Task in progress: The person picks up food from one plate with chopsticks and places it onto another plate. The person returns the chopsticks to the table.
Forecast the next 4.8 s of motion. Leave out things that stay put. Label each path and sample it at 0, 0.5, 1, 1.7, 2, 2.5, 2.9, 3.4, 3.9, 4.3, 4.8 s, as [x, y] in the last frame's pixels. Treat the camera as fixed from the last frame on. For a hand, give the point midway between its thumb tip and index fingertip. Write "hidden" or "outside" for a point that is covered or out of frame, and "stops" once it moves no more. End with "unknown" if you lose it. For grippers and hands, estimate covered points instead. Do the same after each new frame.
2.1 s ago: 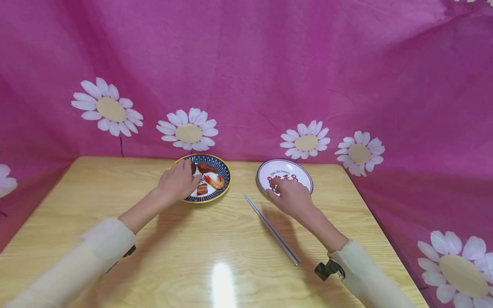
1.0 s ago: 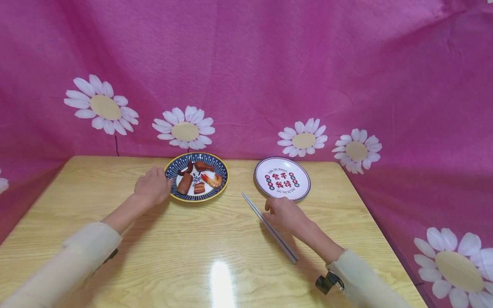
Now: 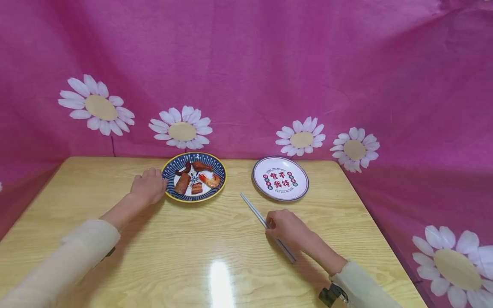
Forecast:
pair of pale gray chopsticks: [268, 228] [269, 227] [269, 226] [270, 226] [268, 221] [264, 213] [263, 211] [257, 208] [251, 211] [249, 210] [258, 202]
right hand: [269, 226] [272, 225] [273, 225] [273, 225] [271, 220] [267, 214] [264, 207] [258, 210] [254, 211] [251, 209] [254, 201]

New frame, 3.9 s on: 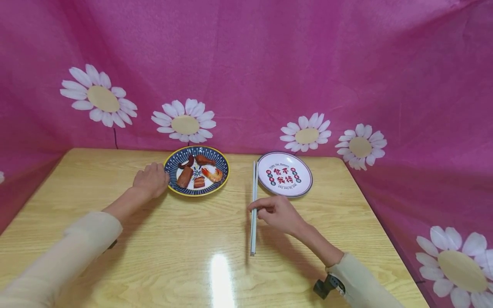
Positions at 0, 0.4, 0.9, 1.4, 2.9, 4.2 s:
pair of pale gray chopsticks: [254, 208] [252, 206] [261, 198] [263, 193] [242, 171] [232, 166]
right hand: [257, 207] [254, 206] [257, 198] [260, 188] [242, 166] [234, 160]

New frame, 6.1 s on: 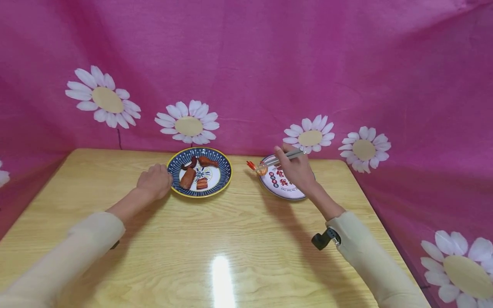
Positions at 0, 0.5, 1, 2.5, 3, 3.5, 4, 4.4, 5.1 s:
pair of pale gray chopsticks: [280, 159] [293, 164] [296, 168] [275, 155] [252, 156] [239, 158] [231, 162] [226, 163] [223, 163]
orange shrimp: [259, 169] [272, 173] [275, 178] stops
right hand: [280, 155] [289, 157] [292, 161] [276, 148] [256, 147] [244, 149] [235, 153] [230, 155] [225, 156]

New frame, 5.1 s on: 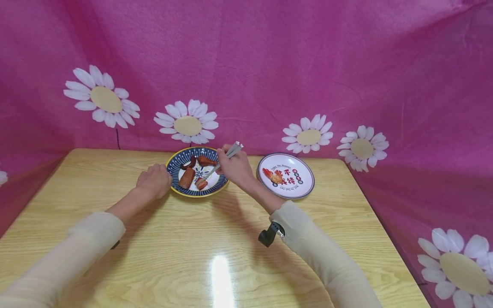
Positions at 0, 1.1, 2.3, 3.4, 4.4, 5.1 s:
pair of pale gray chopsticks: [222, 163] [223, 163] [251, 154] [279, 154] [295, 152] [292, 153]
striped pork belly piece: [201, 183] [204, 181] [228, 169] [255, 167] [272, 165] [273, 164]
right hand: [224, 155] [223, 158] [252, 147] [280, 147] [293, 146] [291, 146]

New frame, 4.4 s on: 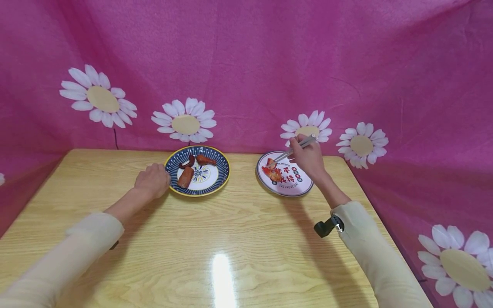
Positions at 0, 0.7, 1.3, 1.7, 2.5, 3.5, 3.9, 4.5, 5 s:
pair of pale gray chopsticks: [293, 151] [291, 151] [290, 152] [291, 153] [280, 146] [254, 150] [248, 153] [243, 156] [239, 157]
right hand: [292, 144] [290, 144] [290, 145] [291, 146] [278, 142] [255, 145] [248, 148] [245, 149] [241, 150]

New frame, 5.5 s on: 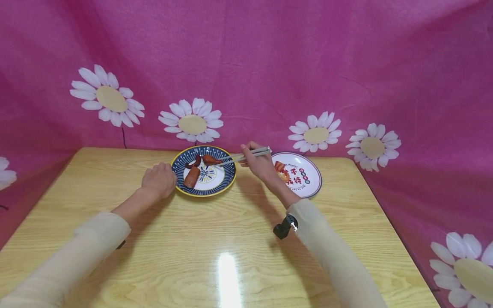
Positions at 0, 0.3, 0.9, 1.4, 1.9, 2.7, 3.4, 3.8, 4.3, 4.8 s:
pair of pale gray chopsticks: [243, 157] [241, 157] [244, 158] [251, 159] [260, 159] [280, 162] [296, 163] [303, 165] [313, 167] [321, 169]
brown chicken wing: [211, 160] [211, 160] [212, 159] [216, 159] [223, 157] [241, 158] [258, 156] [267, 156] [278, 158] [287, 158]
right hand: [246, 151] [245, 150] [247, 151] [257, 151] [266, 151] [285, 154] [302, 155] [310, 157] [320, 159] [326, 160]

